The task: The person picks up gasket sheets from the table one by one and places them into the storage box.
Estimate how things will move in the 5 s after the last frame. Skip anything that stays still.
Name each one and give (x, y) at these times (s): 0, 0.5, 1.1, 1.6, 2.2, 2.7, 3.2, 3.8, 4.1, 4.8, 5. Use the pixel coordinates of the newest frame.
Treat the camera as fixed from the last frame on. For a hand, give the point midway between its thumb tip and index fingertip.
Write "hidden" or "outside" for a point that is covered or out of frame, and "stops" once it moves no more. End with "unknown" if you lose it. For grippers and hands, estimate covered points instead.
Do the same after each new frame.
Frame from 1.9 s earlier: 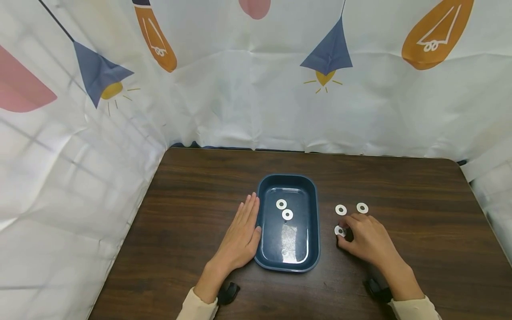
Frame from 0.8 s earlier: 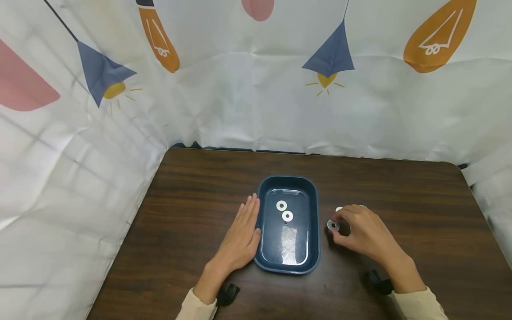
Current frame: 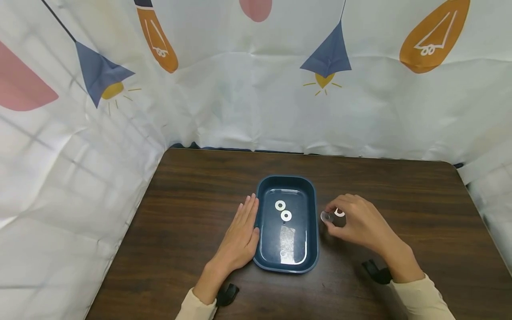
round silver gasket washer: (326, 217) (318, 211) (311, 206) (304, 203) (295, 199) (287, 196) (284, 196) (283, 206) stops
right hand: (322, 221) (313, 215) (305, 210) (298, 206) (288, 202) (281, 199) (277, 200) (281, 194) (290, 192) (315, 200) (325, 207)

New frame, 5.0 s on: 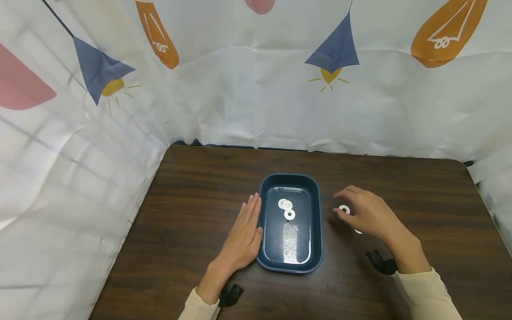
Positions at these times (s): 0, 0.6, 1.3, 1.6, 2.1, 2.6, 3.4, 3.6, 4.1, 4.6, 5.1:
right hand: (331, 206) (343, 220) (357, 235) (357, 234) (355, 234) (352, 234) stops

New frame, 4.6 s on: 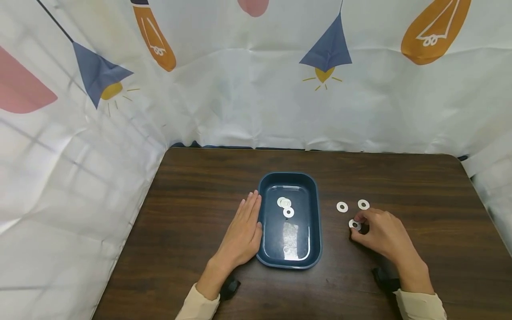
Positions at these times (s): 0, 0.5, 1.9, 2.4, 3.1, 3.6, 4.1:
round silver gasket washer: (354, 225) (354, 224) (349, 213) (337, 207) (318, 203) (306, 201) (299, 198)
right hand: (349, 229) (349, 228) (344, 218) (334, 211) (313, 206) (301, 204) (293, 201)

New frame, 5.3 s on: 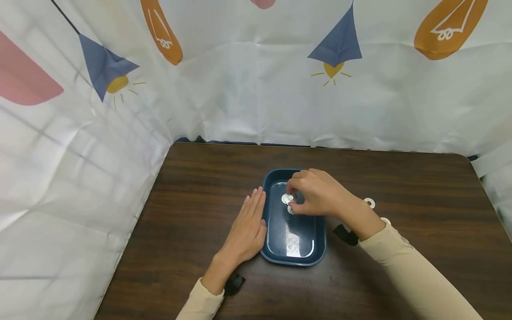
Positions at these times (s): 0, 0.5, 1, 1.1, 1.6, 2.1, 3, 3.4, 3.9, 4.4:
right hand: (283, 201) (276, 198) (287, 191) (291, 190) (307, 190) (321, 194) (341, 207) stops

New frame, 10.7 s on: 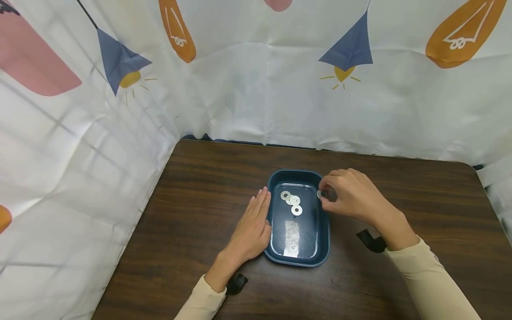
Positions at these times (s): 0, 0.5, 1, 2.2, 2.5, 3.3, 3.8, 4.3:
round silver gasket washer: (322, 195) (312, 193) (301, 195) (284, 209) stops
right hand: (316, 197) (306, 197) (295, 198) (298, 197) (304, 198) (326, 207) (345, 214) (363, 220)

